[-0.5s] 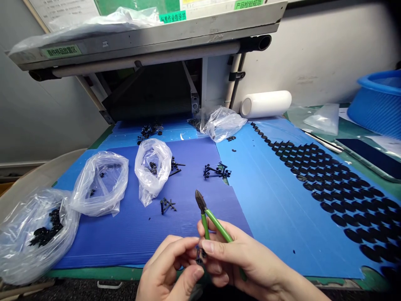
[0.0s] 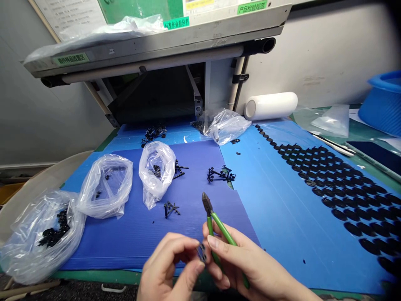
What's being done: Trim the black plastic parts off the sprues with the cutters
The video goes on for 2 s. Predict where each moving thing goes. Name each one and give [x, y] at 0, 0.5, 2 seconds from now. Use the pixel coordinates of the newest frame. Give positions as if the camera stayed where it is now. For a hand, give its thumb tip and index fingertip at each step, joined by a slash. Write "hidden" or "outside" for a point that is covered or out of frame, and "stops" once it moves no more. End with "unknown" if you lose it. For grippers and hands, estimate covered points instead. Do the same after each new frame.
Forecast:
green-handled cutters: [216, 226] [229, 216] [235, 165]
left hand: [189, 239]/[189, 231] [173, 207]/[173, 194] [214, 209]/[212, 207]
right hand: [206, 235]/[206, 238] [218, 226]/[217, 225] [232, 169]/[230, 163]

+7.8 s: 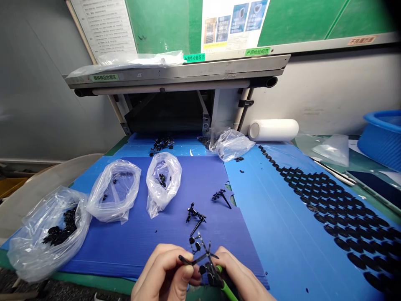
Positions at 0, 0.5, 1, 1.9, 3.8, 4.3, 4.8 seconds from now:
green-handled cutters: [223, 284] [251, 260] [270, 243] [273, 245] stops
black plastic sprue: hidden [227, 227] [227, 215] [228, 233] hidden hidden [202, 244]

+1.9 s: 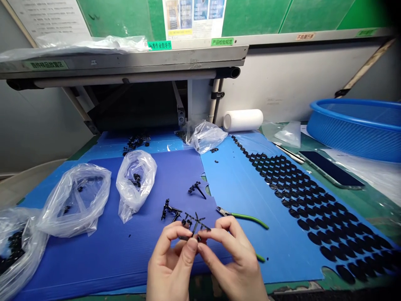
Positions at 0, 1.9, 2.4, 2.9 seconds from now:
black plastic sprue: [194, 224] hidden hidden [166, 241]
right hand: [203, 241]/[198, 235] [199, 253]/[194, 238] [198, 261]/[190, 242] [192, 242]/[185, 223]

